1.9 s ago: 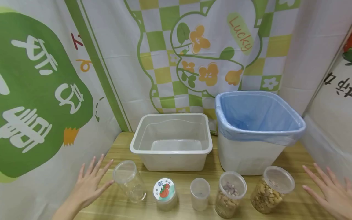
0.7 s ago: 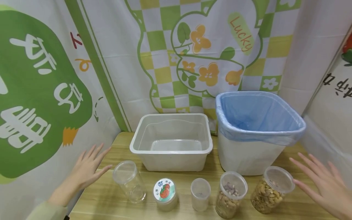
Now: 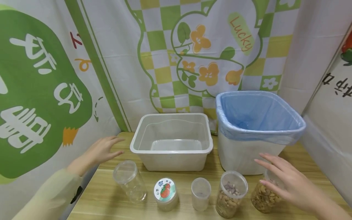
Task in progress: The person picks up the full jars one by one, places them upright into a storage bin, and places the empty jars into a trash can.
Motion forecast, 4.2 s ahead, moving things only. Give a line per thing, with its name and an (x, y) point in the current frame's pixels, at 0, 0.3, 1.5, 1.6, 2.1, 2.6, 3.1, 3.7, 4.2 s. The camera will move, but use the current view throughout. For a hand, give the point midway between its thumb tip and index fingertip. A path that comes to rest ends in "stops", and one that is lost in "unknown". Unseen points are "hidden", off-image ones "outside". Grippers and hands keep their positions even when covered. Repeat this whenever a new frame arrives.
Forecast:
clear jar of brown nuts: (230, 195) (230, 195) (230, 195) (230, 195) (229, 194) (232, 190) (233, 178) (227, 162) (219, 147)
left hand: (121, 144) (127, 145) (135, 152) stops
right hand: (250, 170) (237, 173) (225, 184) (225, 185) (224, 185) (228, 178) (229, 167) (225, 152) (216, 133)

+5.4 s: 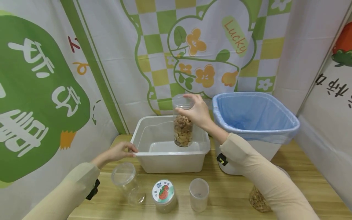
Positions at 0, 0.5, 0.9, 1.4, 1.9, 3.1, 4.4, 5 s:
clear jar of brown nuts: (183, 122) (175, 128) (174, 134) (174, 139) stops
right hand: (175, 103) (166, 112) (163, 120) (164, 128) (165, 133) (167, 134) (182, 143) (205, 155)

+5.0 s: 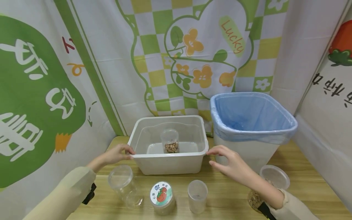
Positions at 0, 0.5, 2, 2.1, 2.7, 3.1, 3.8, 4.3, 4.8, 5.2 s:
clear jar of yellow cashews: (268, 188) (268, 188) (268, 188) (268, 188) (266, 190) (266, 189) (260, 187) (256, 183) (249, 177) (239, 170)
right hand: (203, 157) (225, 163) (263, 176) (262, 177) (259, 179) (258, 178) (254, 176) (250, 172) (244, 167) (237, 160)

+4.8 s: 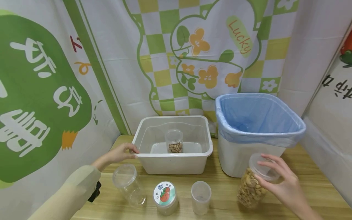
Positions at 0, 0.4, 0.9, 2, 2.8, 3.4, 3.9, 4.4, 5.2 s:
clear jar of yellow cashews: (257, 181) (250, 174) (237, 163) (206, 130) (196, 125) (195, 131) (194, 136) (194, 139) (193, 142)
right hand: (249, 169) (243, 162) (228, 150) (194, 113) (184, 107) (182, 115) (182, 122) (181, 127) (181, 134)

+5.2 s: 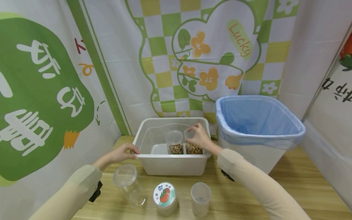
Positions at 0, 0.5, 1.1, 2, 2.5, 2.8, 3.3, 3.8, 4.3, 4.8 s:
left hand: (134, 155) (135, 155) (135, 155) (135, 155) (136, 153) (137, 150) (136, 150) (143, 157) (158, 169) (176, 180)
right hand: (182, 135) (181, 138) (183, 141) (186, 139) (198, 143) (215, 142) (243, 138) (266, 135) (280, 136) (283, 137)

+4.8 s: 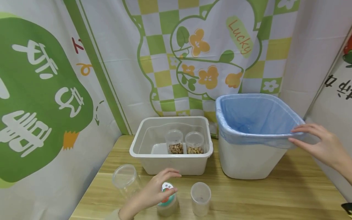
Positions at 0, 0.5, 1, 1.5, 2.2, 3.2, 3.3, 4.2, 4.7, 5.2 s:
slim empty frosted plastic jar: (200, 199) (200, 199) (200, 199) (200, 199) (201, 200) (197, 185) (197, 183) (196, 150) (198, 132) (214, 111)
left hand: (175, 181) (187, 187) (195, 191) (199, 193) (199, 194) (192, 176) (191, 174) (184, 142) (185, 124) (200, 101)

